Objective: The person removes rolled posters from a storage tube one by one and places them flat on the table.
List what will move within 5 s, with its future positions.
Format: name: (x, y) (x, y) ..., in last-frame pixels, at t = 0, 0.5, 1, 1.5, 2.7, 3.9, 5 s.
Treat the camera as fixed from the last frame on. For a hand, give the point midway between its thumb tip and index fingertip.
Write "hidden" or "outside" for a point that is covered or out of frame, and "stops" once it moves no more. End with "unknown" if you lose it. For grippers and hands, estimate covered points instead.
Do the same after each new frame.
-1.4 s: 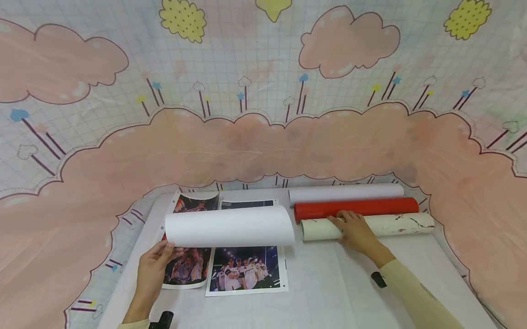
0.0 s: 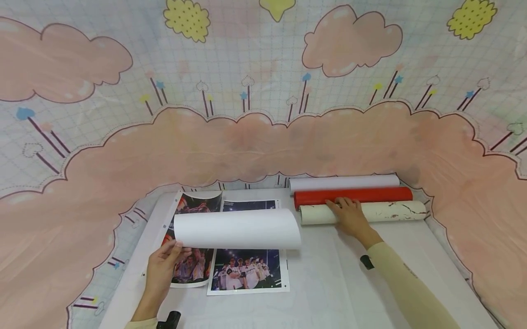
World Champions poster with white back: (237, 229) (252, 230) (275, 228) (286, 226) (275, 253) (273, 260) (279, 264)
left hand: (178, 241) (193, 239) (212, 236) (228, 241) (234, 247) (235, 255) (245, 259)
right hand: (325, 212) (318, 218) (325, 216) (333, 222) (314, 269) (304, 256) (305, 264)

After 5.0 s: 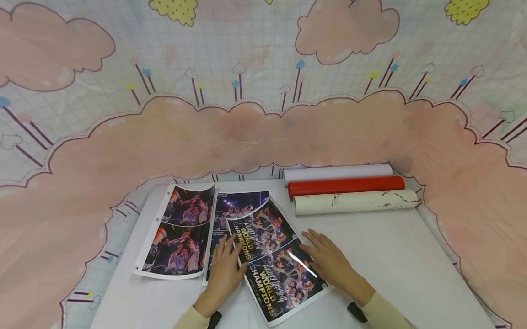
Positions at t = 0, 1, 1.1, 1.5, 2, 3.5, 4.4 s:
World Champions poster with white back: (273, 255) (272, 254) (272, 253) (274, 254) (277, 254) (310, 244) (324, 258)
left hand: (240, 251) (251, 276) (251, 277) (250, 278) (246, 269) (260, 267) (283, 270)
right hand: (299, 254) (287, 260) (285, 259) (290, 254) (310, 252) (349, 225) (375, 243)

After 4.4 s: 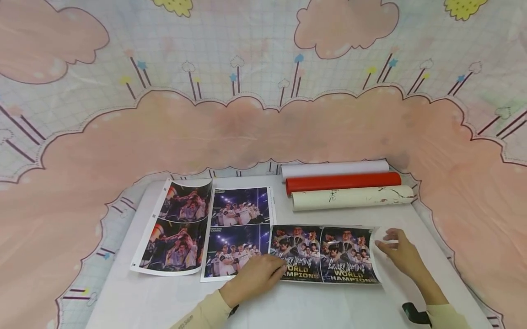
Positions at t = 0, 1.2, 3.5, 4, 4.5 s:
World Champions poster with white back: (322, 254) (319, 248) (311, 224) (313, 232) (311, 231)
left hand: (281, 266) (273, 238) (258, 222) (258, 224) (261, 227)
right hand: (372, 239) (358, 239) unknown

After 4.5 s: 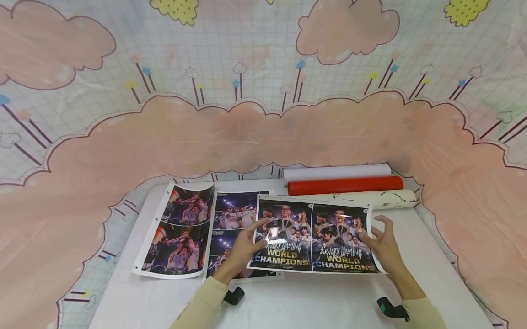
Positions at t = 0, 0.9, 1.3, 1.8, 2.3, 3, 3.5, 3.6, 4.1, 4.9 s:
World Champions poster with white back: (313, 235) (311, 232) (312, 232) (306, 222) (309, 224) (318, 236) (319, 244) (318, 244) (320, 244) (314, 242)

